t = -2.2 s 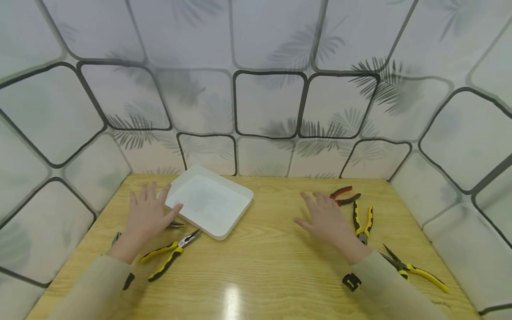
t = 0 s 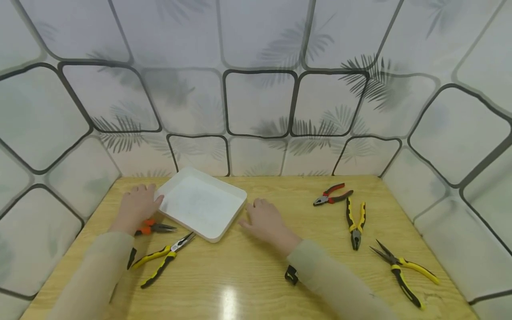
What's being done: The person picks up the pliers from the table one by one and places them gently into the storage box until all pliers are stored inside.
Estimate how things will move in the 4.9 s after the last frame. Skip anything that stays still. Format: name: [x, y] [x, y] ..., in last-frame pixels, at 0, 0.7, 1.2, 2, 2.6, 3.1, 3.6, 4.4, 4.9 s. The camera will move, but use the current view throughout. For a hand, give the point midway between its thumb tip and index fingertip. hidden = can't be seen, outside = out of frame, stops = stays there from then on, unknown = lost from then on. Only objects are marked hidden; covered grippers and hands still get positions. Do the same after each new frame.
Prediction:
white rectangular plastic tray: [201, 204] [201, 204] [203, 203] [211, 204] [220, 204] [228, 205] [236, 206] [246, 211] [252, 214]
left hand: [158, 192] [160, 196] [161, 197] [168, 202] [177, 206] [184, 211] [192, 215] [200, 224] [204, 229]
right hand: [244, 215] [239, 214] [241, 209] [251, 204] [262, 204] [272, 203] [279, 205] [290, 205] [295, 209]

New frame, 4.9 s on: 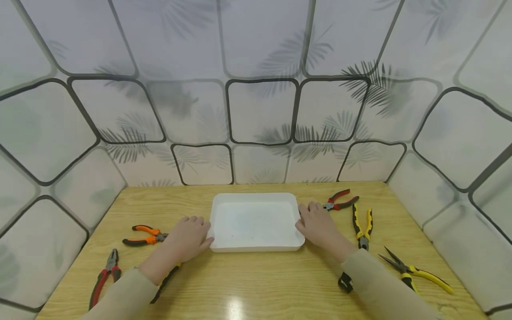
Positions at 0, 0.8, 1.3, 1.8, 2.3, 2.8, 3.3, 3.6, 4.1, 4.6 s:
left hand: [208, 237] [212, 241] [212, 242] [211, 242] [202, 241] [194, 237] [184, 233] [177, 228] [169, 228] [162, 230]
right hand: [300, 215] [307, 221] stops

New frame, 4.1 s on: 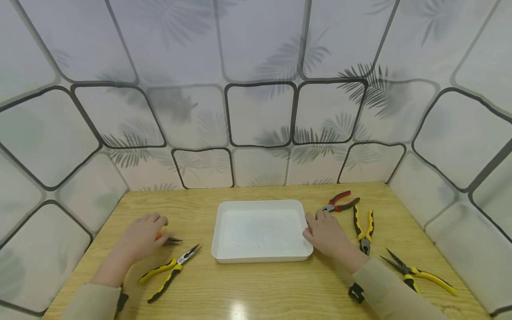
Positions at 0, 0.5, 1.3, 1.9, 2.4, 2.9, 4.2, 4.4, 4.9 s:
orange-handled needle-nose pliers: [155, 238] [155, 238] [154, 237] [155, 235] [154, 236] [154, 236] [157, 228] [159, 227] [167, 223]
left hand: [170, 231] [163, 233] [159, 238] [161, 239] [159, 238] [157, 239] [159, 230] [160, 230] [169, 226]

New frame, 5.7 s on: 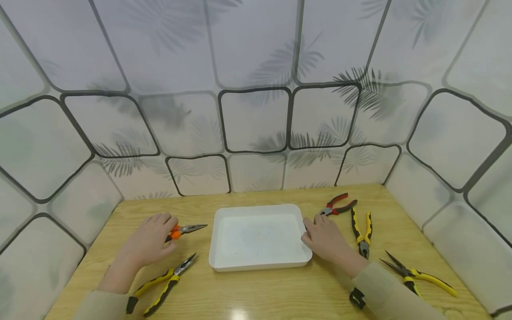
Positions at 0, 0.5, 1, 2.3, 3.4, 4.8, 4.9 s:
orange-handled needle-nose pliers: [173, 233] [183, 233] [196, 234] [225, 239] [243, 247] [247, 252] [248, 252]
left hand: [174, 237] [185, 236] [197, 237] [224, 240] [244, 248] [247, 244] [247, 243]

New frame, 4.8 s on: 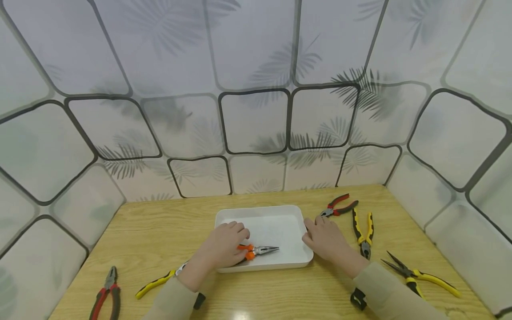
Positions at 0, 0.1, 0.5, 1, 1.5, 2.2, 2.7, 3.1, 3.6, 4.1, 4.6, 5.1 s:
left hand: [247, 244] [247, 244] [247, 243] [243, 245] [237, 246] [231, 253] [225, 262] [219, 266] [211, 271] [200, 274] [185, 284] [177, 284]

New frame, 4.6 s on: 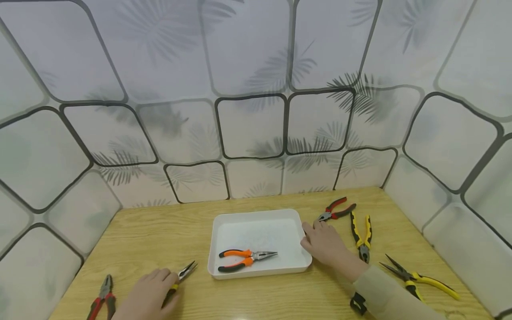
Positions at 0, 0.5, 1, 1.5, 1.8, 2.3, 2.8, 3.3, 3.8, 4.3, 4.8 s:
yellow-and-black needle-nose pliers: [169, 286] [169, 286] [169, 286] [168, 288] [168, 287] [168, 288] [167, 288] [165, 285] [162, 281] [163, 274] [165, 265]
left hand: [182, 291] [174, 292] [171, 294] [167, 298] [167, 297] [166, 297] [166, 294] [166, 286] [164, 283] [164, 277] [167, 266]

